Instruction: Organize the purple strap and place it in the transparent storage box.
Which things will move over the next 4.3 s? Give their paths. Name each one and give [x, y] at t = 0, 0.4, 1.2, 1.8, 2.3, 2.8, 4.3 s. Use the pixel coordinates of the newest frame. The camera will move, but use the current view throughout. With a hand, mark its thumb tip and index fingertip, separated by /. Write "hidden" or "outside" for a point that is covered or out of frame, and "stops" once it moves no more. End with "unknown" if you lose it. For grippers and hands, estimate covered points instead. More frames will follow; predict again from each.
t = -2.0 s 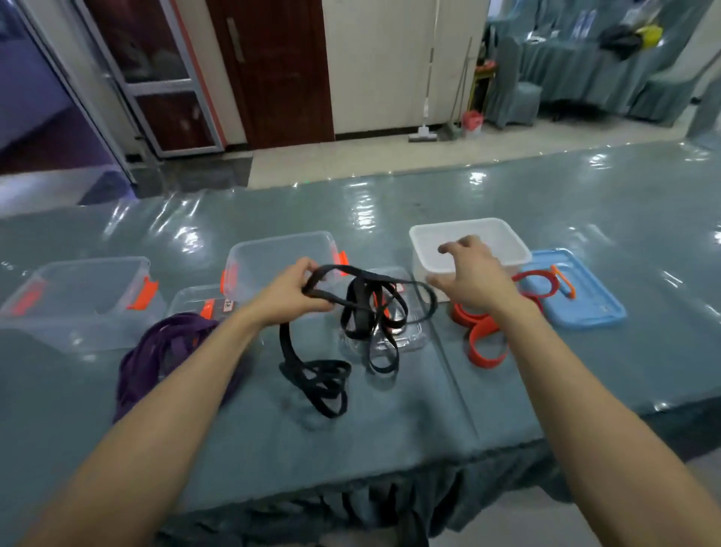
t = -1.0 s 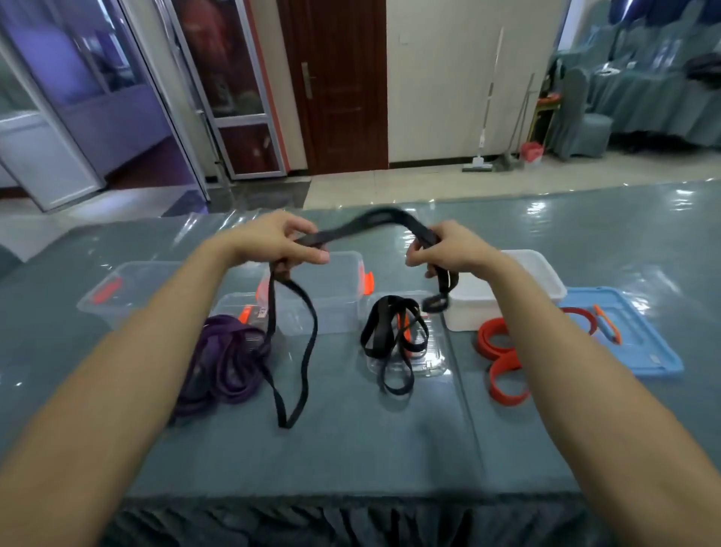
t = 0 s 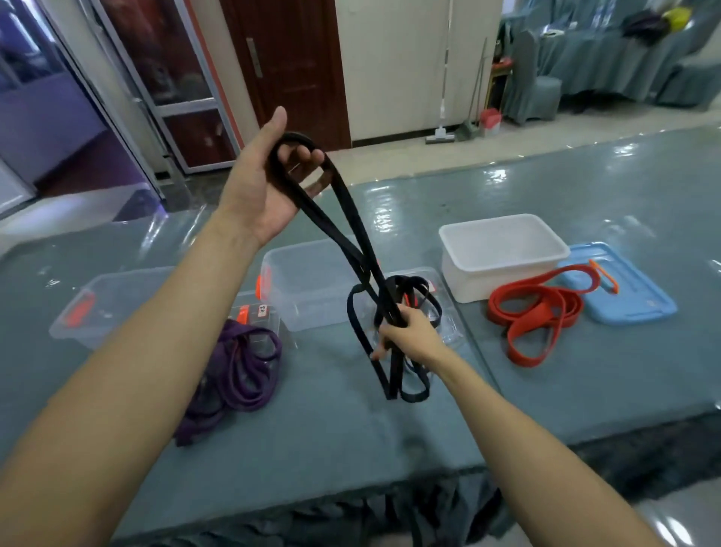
black strap: [363, 257] [356, 283] [366, 321] [393, 313] [397, 322] [409, 323] [409, 323]
purple strap: [234, 372] [234, 372] [234, 372] [234, 372] [234, 372] [223, 343] [201, 369]
left hand: [288, 115]/[282, 159] [357, 179]/[337, 204] [385, 347]/[384, 330] [402, 260]/[405, 270] [382, 328]/[377, 311] [267, 365]/[264, 360] [188, 383]/[188, 384]
right hand: [382, 335]/[386, 332] [341, 336]/[363, 285] [368, 320]/[372, 312] [406, 279]/[416, 280] [414, 322]/[425, 318] [329, 356]/[332, 357] [252, 356]/[262, 347]

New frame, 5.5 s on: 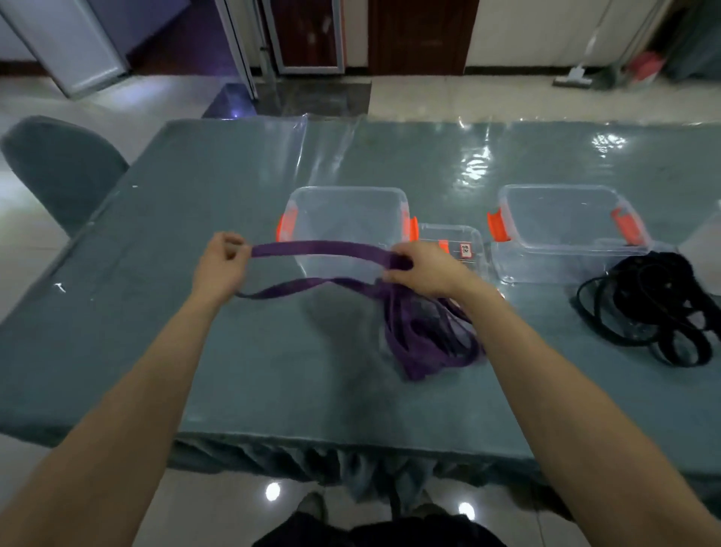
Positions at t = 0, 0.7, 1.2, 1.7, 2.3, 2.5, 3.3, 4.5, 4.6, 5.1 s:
purple strap: [327, 250] [245, 270] [281, 318] [283, 312] [267, 310] [324, 285] [186, 304] [225, 317] [225, 318] [161, 333]
purple strap: [428, 333] [408, 339] [404, 328] [419, 323] [415, 318] [406, 317] [324, 316] [355, 313] [297, 329] [297, 329]
left hand: [253, 250]/[246, 249] [217, 248]/[216, 241] [326, 356]/[315, 326] [260, 292]/[255, 288] [364, 342]/[360, 344] [344, 258]/[353, 260] [187, 301]/[189, 268] [245, 356]/[240, 323] [242, 362]/[238, 328] [105, 373]/[115, 364]
right hand: [386, 278]/[393, 276] [331, 344]/[358, 302] [386, 367]/[400, 343] [431, 352]/[435, 337] [426, 342]/[434, 322] [387, 342]/[413, 287] [267, 236]/[267, 248] [363, 358]/[368, 335] [333, 360]/[345, 341] [236, 324]/[243, 325]

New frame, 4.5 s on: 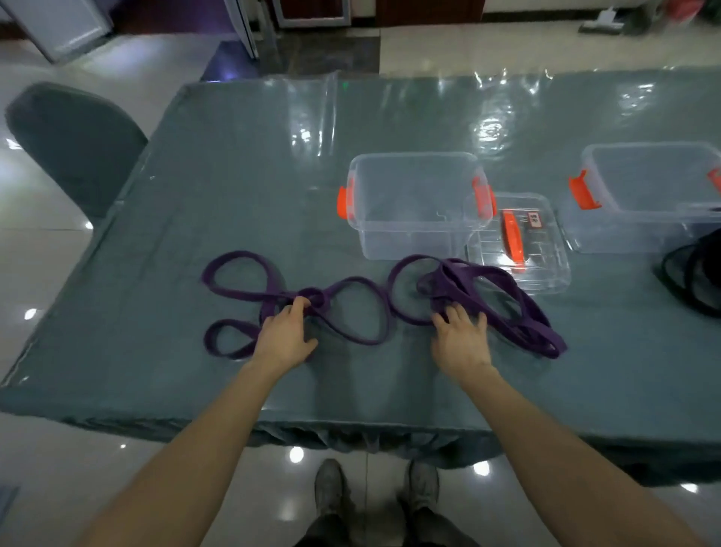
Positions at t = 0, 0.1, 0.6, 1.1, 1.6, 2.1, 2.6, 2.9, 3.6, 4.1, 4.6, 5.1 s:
purple strap: [295, 302] [295, 303] [234, 321] [216, 260] [276, 237] [274, 200] [336, 229] [308, 227] [291, 233] [335, 263] [276, 226] [243, 111]
purple strap: [484, 299] [419, 340] stops
left hand: [316, 341]/[306, 307] [313, 347]/[305, 312] [174, 365]/[182, 354] [173, 281]/[183, 259] [290, 182]/[294, 166] [284, 33]/[294, 19] [380, 218]/[377, 183] [340, 175]/[330, 175] [292, 268]/[305, 231] [314, 263]/[311, 253] [274, 264]/[265, 262] [209, 148]/[194, 131]
right hand: [439, 339]/[440, 314] [411, 342]/[420, 322] [309, 309]/[313, 309] [258, 141]/[266, 145] [340, 18]/[314, 34] outside [391, 128]/[375, 133] [412, 160]/[409, 101] [305, 201]/[324, 197] [404, 272]/[412, 237] [289, 215]/[317, 210] [301, 107]/[340, 144]

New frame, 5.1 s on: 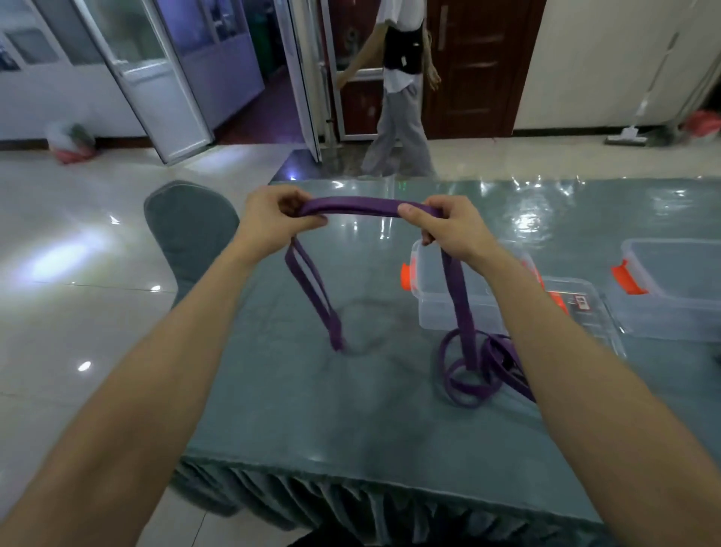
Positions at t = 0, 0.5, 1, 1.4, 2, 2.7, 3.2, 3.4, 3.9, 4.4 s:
purple strap: [355, 206] [345, 210] [346, 212] [325, 248] [353, 314] [362, 336] [421, 302] [462, 312] [472, 269] [465, 281]
left hand: [324, 229]/[316, 218] [323, 230]/[314, 221] [329, 225]/[324, 216] [296, 232]/[296, 218] [354, 332]/[355, 319] [342, 368]/[349, 326] [443, 271]/[444, 257] [460, 277]/[463, 260] [477, 272]/[483, 254] [472, 273]/[481, 264]
right hand: [401, 205]/[421, 230] [390, 209]/[407, 236] [391, 219]/[394, 239] [397, 335]/[402, 327] [380, 313]/[370, 293] [402, 339]/[411, 324] [472, 258]/[471, 258] [486, 275]/[484, 269] [498, 248]/[496, 252] [497, 258]/[501, 254]

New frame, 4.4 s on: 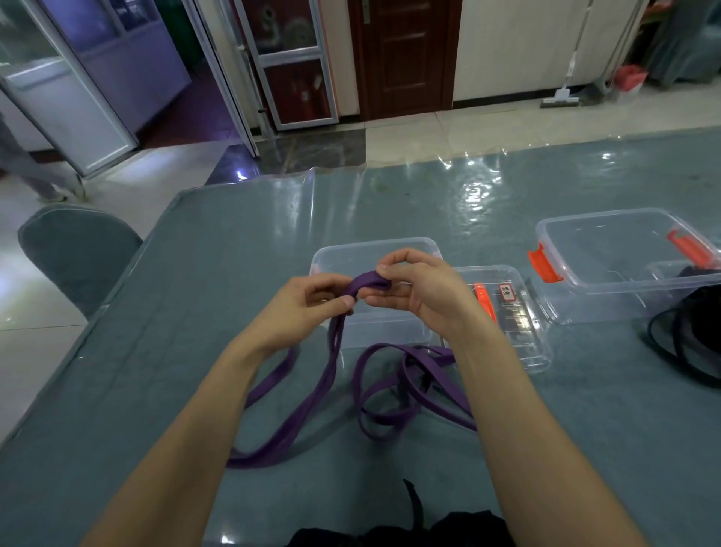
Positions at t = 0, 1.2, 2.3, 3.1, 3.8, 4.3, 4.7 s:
purple strap: [344, 310] [339, 306] [379, 269] [384, 263] [364, 292] [384, 252] [373, 255]
left hand: [351, 299]/[362, 286] [355, 300]/[360, 301] [369, 281]/[369, 259] [377, 269]/[374, 249] [364, 300]/[360, 266] [375, 265]/[361, 256] [363, 269]/[354, 252]
right hand: [379, 276]/[381, 271] [349, 322]/[362, 311] [384, 276]/[389, 266] [390, 272]/[386, 260] [369, 301]/[373, 287] [397, 258]/[394, 248] [382, 267]/[379, 257]

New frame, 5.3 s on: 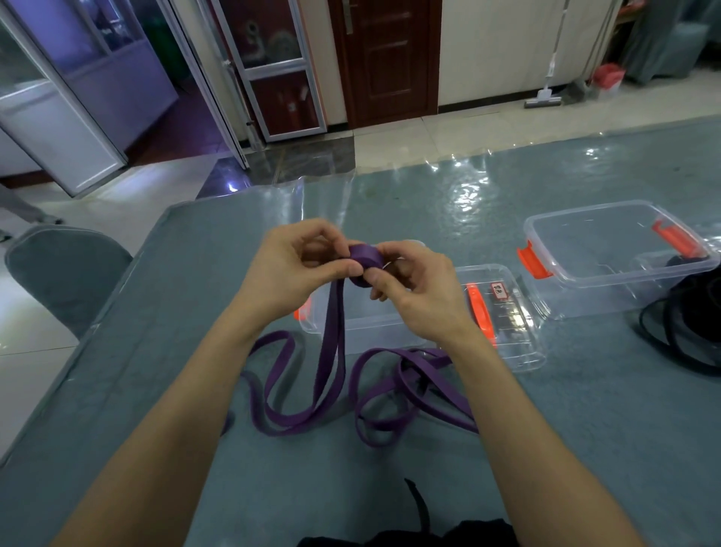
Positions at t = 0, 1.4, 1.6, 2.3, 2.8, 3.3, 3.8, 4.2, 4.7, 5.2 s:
purple strap: [363, 264] [360, 256] [349, 295] [370, 262] [346, 303] [359, 268] [343, 299] [359, 262] [327, 317] [347, 279]
left hand: [357, 272]/[343, 256] [351, 273]/[334, 257] [338, 304]/[330, 285] [357, 278]/[340, 265] [336, 305]/[336, 288] [346, 283]/[344, 257] [339, 306]/[345, 286] [342, 285]/[341, 261] [318, 326]/[320, 308] [331, 301]/[335, 271]
right hand: [371, 275]/[372, 258] [369, 267]/[364, 262] [360, 301]/[369, 262] [376, 269]/[371, 262] [348, 319]/[352, 300] [366, 278]/[367, 260] [348, 314]/[349, 297] [366, 274]/[362, 261] [337, 319]/[340, 308] [354, 285]/[354, 268]

